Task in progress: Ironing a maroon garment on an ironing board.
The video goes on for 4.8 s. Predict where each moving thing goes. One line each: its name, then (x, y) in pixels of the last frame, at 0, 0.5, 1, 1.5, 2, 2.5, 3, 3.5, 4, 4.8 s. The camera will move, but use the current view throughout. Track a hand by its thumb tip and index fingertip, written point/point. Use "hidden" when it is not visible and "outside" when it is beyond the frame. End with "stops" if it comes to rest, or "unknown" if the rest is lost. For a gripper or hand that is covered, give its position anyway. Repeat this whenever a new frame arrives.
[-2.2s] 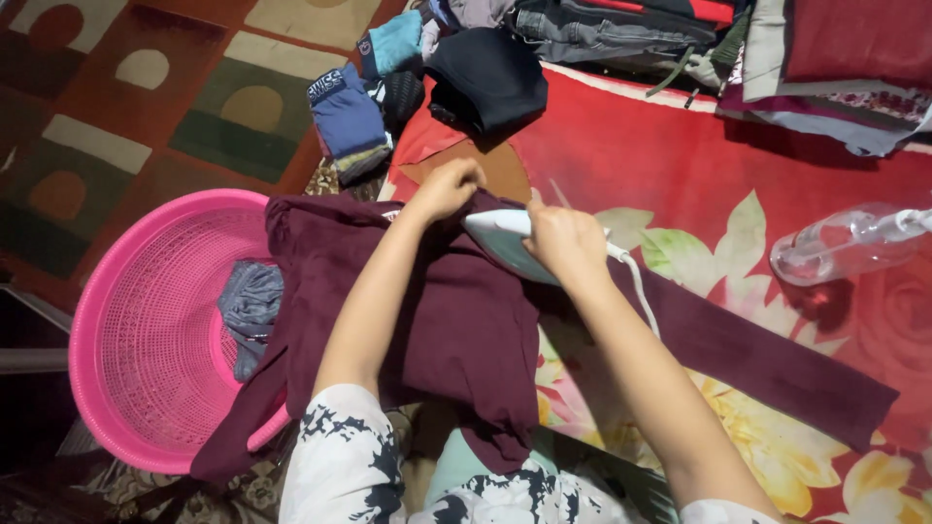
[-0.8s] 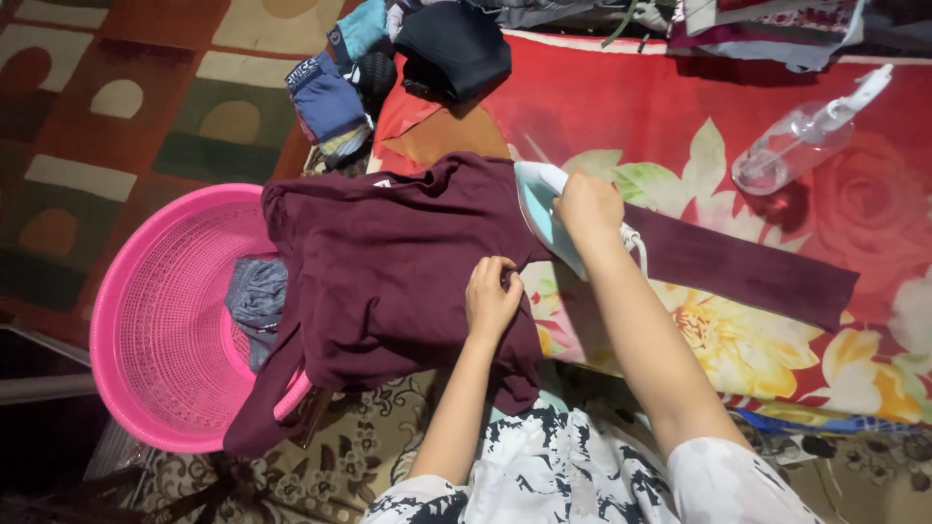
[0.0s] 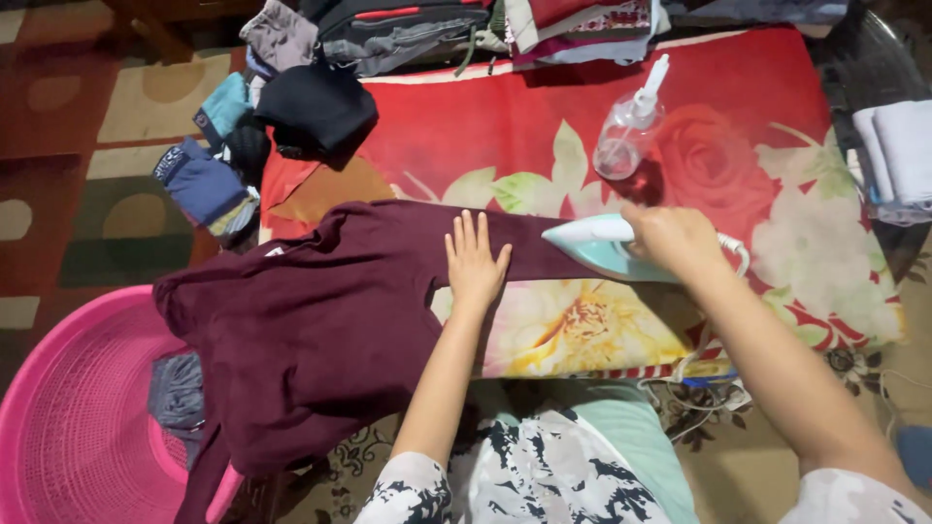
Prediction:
white and teal iron: (617, 247) (555, 234) (641, 246) (765, 159) (736, 187) stops
maroon long-sleeve shirt: (342, 320) (342, 320) (342, 320) (360, 321) (362, 334) (259, 204) (355, 231) (352, 245) (350, 274) (355, 286)
left hand: (509, 246)/(479, 213) (475, 248)/(445, 224) (474, 245)/(444, 219) (379, 231)/(352, 212) (359, 309)/(349, 288) (136, 131)/(123, 121) (336, 277)/(347, 255) (362, 309)/(365, 294) (361, 358)/(365, 348) (495, 333)/(489, 326)
right hand: (634, 241)/(637, 224) (571, 228)/(569, 214) (654, 241)/(658, 219) (719, 203)/(742, 193) (674, 251)/(680, 232) (713, 130)/(715, 120) (684, 226)/(674, 215) (701, 228)/(692, 214) (701, 294)/(687, 274) (627, 241)/(632, 237)

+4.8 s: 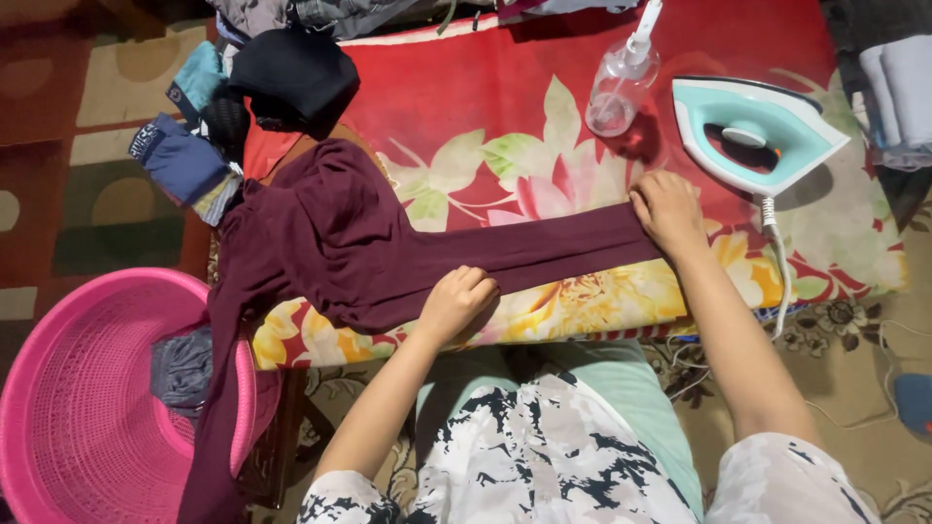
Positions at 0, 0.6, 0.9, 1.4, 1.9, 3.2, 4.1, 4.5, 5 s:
white and teal iron: (753, 134) (753, 134) (753, 134) (753, 134) (753, 134) (753, 134) (692, 211) (650, 220) (624, 214)
clear spray bottle: (622, 84) (622, 84) (619, 85) (437, 267) (529, 303) (591, 97) (607, 95) stops
left hand: (495, 294)/(489, 287) (487, 305)/(483, 287) (440, 323)/(428, 307) (439, 334)/(423, 320) (428, 328)/(408, 315) (472, 324)/(463, 305) (532, 299)/(527, 286) (528, 311)/(530, 297) (533, 295)/(528, 288)
right hand: (630, 195)/(635, 190) (642, 141)/(666, 117) (625, 45)/outside (400, 225)/(397, 203) (478, 264)/(473, 250) (591, 79)/(622, 25) (721, 224)/(724, 199) (674, 219)/(674, 203) (650, 206)/(653, 187)

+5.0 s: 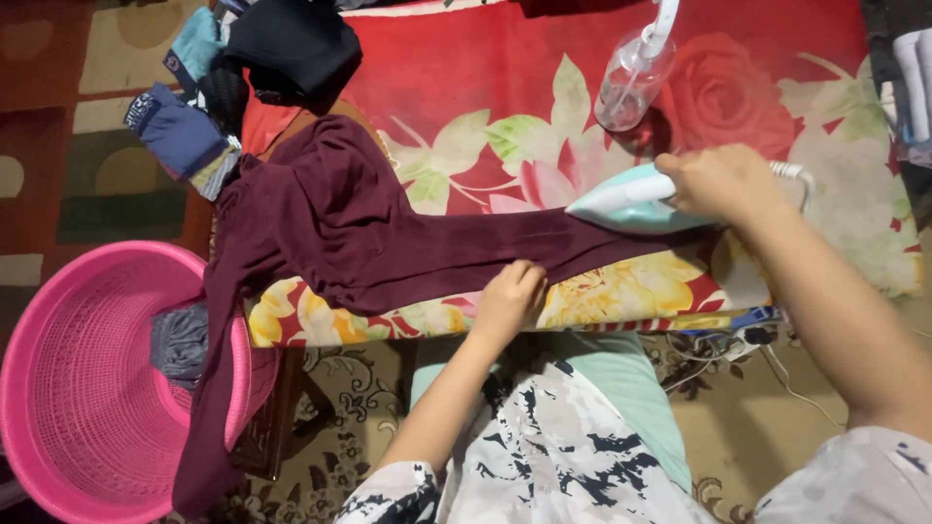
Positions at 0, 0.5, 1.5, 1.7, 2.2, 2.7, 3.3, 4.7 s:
white and teal iron: (647, 201) (695, 184) (606, 231) (596, 218) (571, 228) (540, 236) (527, 223) (486, 221)
left hand: (546, 283)/(541, 276) (608, 266)/(609, 262) (493, 284)/(486, 275) (487, 281)/(480, 273) (472, 300)/(472, 284) (443, 285)/(437, 280) (437, 290)/(432, 283) (431, 312)/(427, 305)
right hand: (670, 193)/(674, 173) (723, 193)/(720, 167) (630, 224)/(626, 206) (616, 206)/(621, 192) (592, 219)/(592, 200) (559, 229)/(560, 207) (543, 218)/(547, 195) (498, 211)/(503, 188)

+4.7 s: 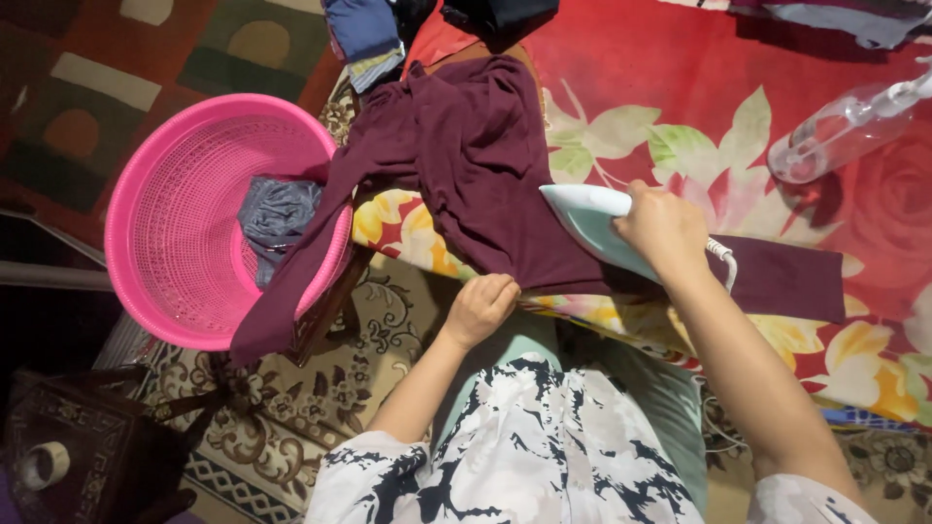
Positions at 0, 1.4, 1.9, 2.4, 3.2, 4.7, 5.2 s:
white and teal iron: (606, 229) (555, 249) (558, 252) (540, 260) (511, 267) (643, 241) (688, 290)
left hand: (514, 294)/(514, 285) (440, 237)/(437, 227) (440, 229)/(435, 229) (419, 250)/(408, 245) (402, 227)/(399, 223) (558, 270)/(530, 229) (556, 272)/(530, 230)
right hand: (619, 224)/(633, 203) (569, 247)/(581, 226) (571, 251)/(587, 230) (561, 260)/(571, 239) (519, 269)/(526, 248) (667, 247)/(672, 220) (722, 296)/(723, 278)

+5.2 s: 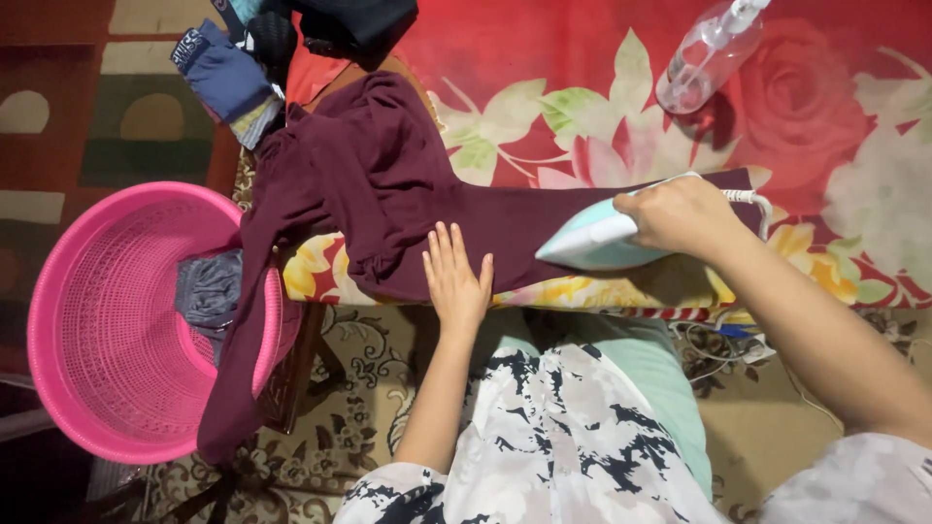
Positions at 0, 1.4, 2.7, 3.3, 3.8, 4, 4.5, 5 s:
white and teal iron: (607, 236) (571, 241) (756, 175) (763, 173) outside (900, 94) stops
clear spray bottle: (709, 58) (709, 58) (709, 58) (709, 58) (709, 58) (709, 58) (750, 7) outside
left hand: (489, 255)/(451, 224) (461, 243)/(454, 215) (516, 244)/(484, 209) (515, 246)/(485, 211) (613, 253)/(590, 205) (628, 254)/(610, 205) (634, 256)/(615, 207) (569, 306)/(573, 258)
right hand: (638, 232)/(634, 215) (597, 245)/(594, 220) (738, 166)/(783, 138) (778, 177)/(780, 118) (889, 118)/(897, 85) (766, 132)/(810, 85) (701, 58)/(786, 18) (763, 46)/(824, 27)

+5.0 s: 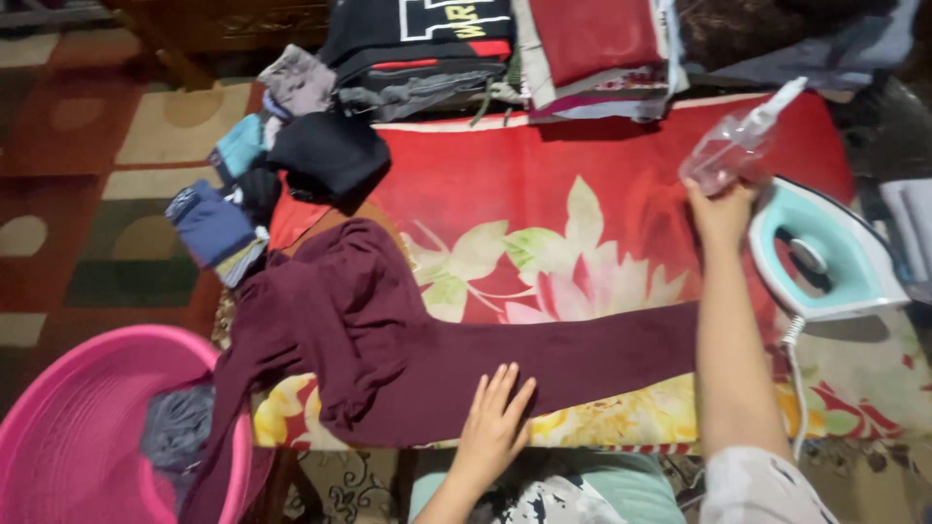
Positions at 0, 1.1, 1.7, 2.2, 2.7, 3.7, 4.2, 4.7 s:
maroon long-sleeve shirt: (364, 335) (411, 382) (498, 412) (506, 350) (525, 375) (566, 393) (567, 396) (544, 384)
clear spray bottle: (732, 146) (703, 153) stops
left hand: (527, 424)/(528, 377) outside/(496, 502) (192, 444)/(221, 399) (191, 295)/(200, 271) (220, 341)/(271, 316) (467, 473)/(460, 435) (494, 463)/(495, 428) (456, 392)/(435, 359)
right hand: (690, 181)/(738, 167) (468, 285)/(462, 264) (774, 287)/(784, 273) (810, 267)/(810, 254) (828, 319)/(839, 305) (813, 425)/(814, 428) (810, 433)/(803, 408) (618, 381)/(627, 327)

